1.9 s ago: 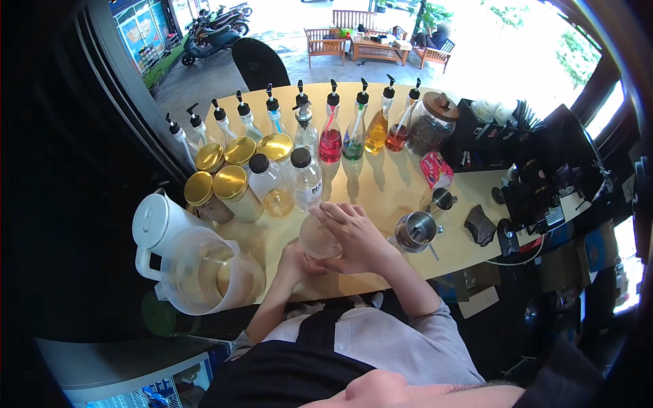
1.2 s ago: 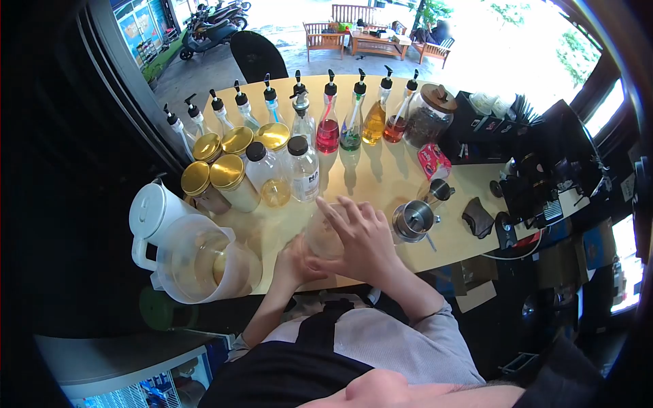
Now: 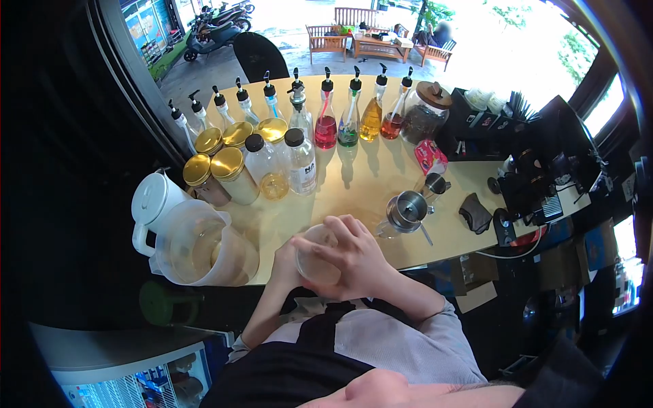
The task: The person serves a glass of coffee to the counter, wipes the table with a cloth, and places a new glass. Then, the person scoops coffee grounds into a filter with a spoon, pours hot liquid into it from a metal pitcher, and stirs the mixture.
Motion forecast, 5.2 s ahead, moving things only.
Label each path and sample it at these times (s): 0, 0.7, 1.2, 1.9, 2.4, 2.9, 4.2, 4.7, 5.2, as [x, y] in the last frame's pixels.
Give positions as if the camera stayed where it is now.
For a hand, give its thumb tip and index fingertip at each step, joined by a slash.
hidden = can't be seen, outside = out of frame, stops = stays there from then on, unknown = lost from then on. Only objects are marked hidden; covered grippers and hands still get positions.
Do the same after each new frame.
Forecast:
clear plastic jar of coffee grounds: [315, 263] [336, 280] [300, 268] [313, 261] [321, 263] [316, 258] [363, 231] [356, 232] [353, 237]
translucent round jar lid: [320, 255] [375, 275] [323, 226] stops
white plastic spoon: hidden hidden [300, 260] hidden hidden hidden [422, 197] [429, 201] [426, 201]
left hand: [325, 258]/[316, 231] [323, 314]/[336, 278] [301, 268]/[287, 242] [315, 268]/[302, 237] [319, 274]/[308, 237] [318, 273]/[301, 234] [372, 245]/[350, 213] [379, 244]/[352, 213] [378, 248]/[345, 222]
right hand: [311, 282]/[297, 239] [396, 299]/[362, 294] [313, 237]/[319, 204] [327, 271]/[319, 268] [330, 271]/[329, 269] [322, 275]/[331, 273] [456, 174]/[454, 185] [458, 180]/[457, 188] [453, 177]/[453, 186]

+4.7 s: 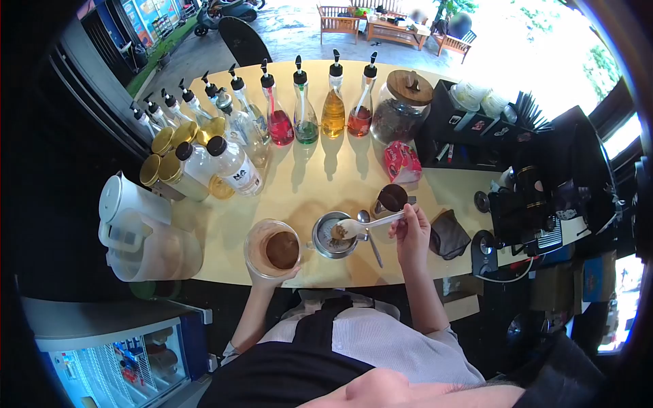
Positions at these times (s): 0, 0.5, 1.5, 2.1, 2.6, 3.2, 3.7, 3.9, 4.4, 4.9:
clear plastic jar of coffee grounds: [274, 250] [276, 253] [274, 251] [271, 245] [292, 253] [295, 261] [299, 256] [295, 252] [289, 240] [288, 236]
white plastic spoon: [367, 224] [366, 223] [364, 211] [357, 210] [310, 249] [310, 255] [311, 259] [321, 239] [326, 219] [326, 210]
left hand: [301, 266]/[272, 229] [304, 267]/[271, 235] [306, 261]/[268, 232] [304, 252]/[265, 222] [303, 249]/[271, 224] [281, 252]/[265, 236] [292, 254]/[267, 234] [303, 259]/[269, 234] stops
right hand: [409, 204]/[405, 215] [406, 198]/[403, 210] [402, 183]/[397, 192] [397, 185]/[390, 192] [336, 259]/[328, 248] [312, 282]/[316, 278] [339, 246]/[347, 254] [366, 214]/[371, 229] [374, 198]/[374, 210] [371, 190]/[371, 202]

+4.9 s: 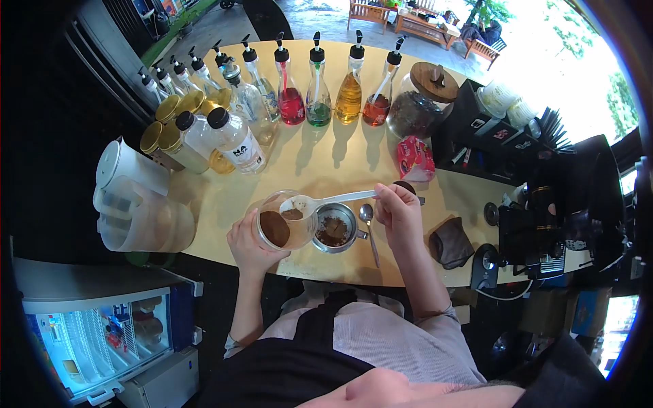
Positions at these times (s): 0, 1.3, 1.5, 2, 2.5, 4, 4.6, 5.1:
clear plastic jar of coffee grounds: [283, 222] [265, 223] [265, 224] [264, 252] [225, 246] [224, 223] [234, 201] [240, 188]
translucent round jar lid: [262, 208] [262, 208] [262, 208] [262, 208] [257, 219] [223, 212] [229, 188] [226, 177]
white plastic spoon: [326, 200] [360, 208] [371, 204] [262, 262] [235, 257] hidden hidden hidden
left hand: [291, 245]/[256, 212] [284, 243]/[256, 213] [282, 244]/[254, 214] [269, 252]/[255, 226] [235, 266]/[221, 232] [231, 241]/[232, 206] [245, 227]/[244, 191] [230, 234]/[220, 209]
right hand: [379, 186]/[376, 199] [405, 195]/[399, 198] [416, 193]/[409, 198] [269, 272]/[272, 265] [247, 219]/[243, 204] [186, 230]/[186, 205] [203, 238]/[211, 203] [265, 277]/[278, 269]

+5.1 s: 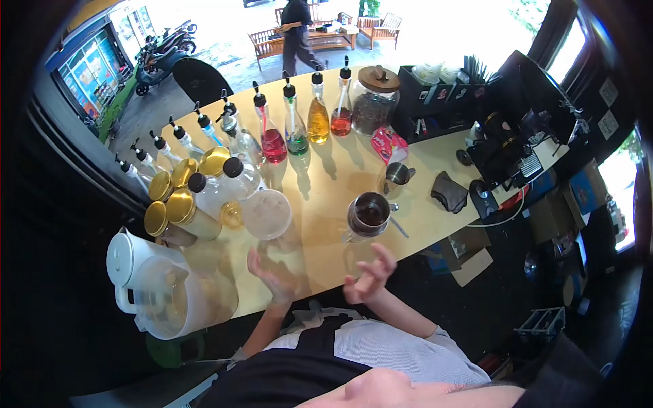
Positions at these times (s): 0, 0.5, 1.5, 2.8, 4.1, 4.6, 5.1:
left hand: [283, 267]/[261, 252] [327, 225]/[343, 230] [319, 218]/[331, 231] unknown
right hand: [343, 276]/[357, 256] [422, 197]/[434, 180] [411, 165]/[416, 177] [398, 153]/[405, 169] [396, 148]/[409, 162] stops

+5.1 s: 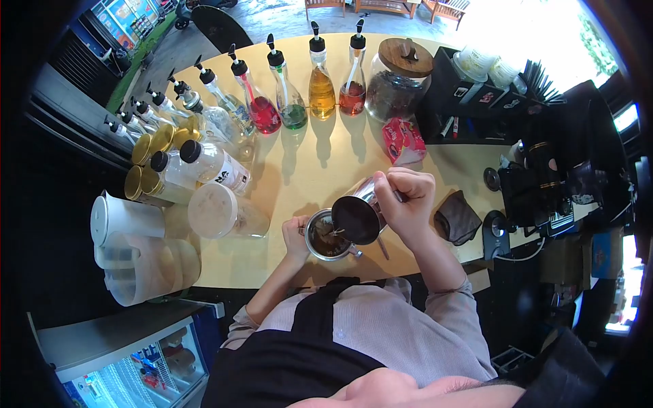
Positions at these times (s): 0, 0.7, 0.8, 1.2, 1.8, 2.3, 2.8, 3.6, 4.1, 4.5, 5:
small metal pitcher: [359, 214] [369, 209] [367, 207] [355, 205] [358, 221] [366, 214] [359, 217] [360, 204] [352, 213] [373, 197] [389, 185]
right hand: [377, 173]/[395, 197] [386, 168]/[404, 191] [385, 166]/[402, 188] [370, 162]/[389, 183] [374, 177]/[393, 199] [384, 174]/[400, 195] [375, 177]/[391, 197] [377, 163]/[393, 185] [366, 174]/[385, 195] unknown

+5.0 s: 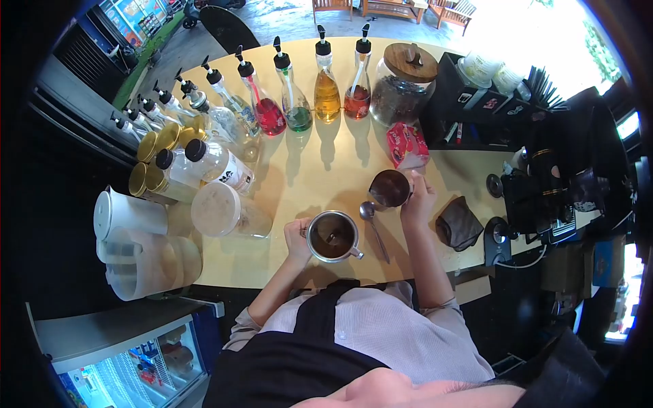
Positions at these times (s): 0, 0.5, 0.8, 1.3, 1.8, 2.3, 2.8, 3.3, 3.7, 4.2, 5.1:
long metal spoon: [374, 228] [374, 228] [374, 228] [371, 226] [401, 202] [358, 226] [363, 228] [364, 234] [358, 238] [359, 240] [358, 218]
right hand: [414, 172]/[413, 187] [418, 181]/[413, 192] [383, 232]/[390, 233] [378, 240]/[382, 237] [418, 212]/[416, 206] [371, 234]/[369, 224] [365, 233]/[361, 226] [369, 242]/[364, 235] [363, 249]/[355, 238] [360, 257]/[356, 247] [368, 236]/[363, 225]

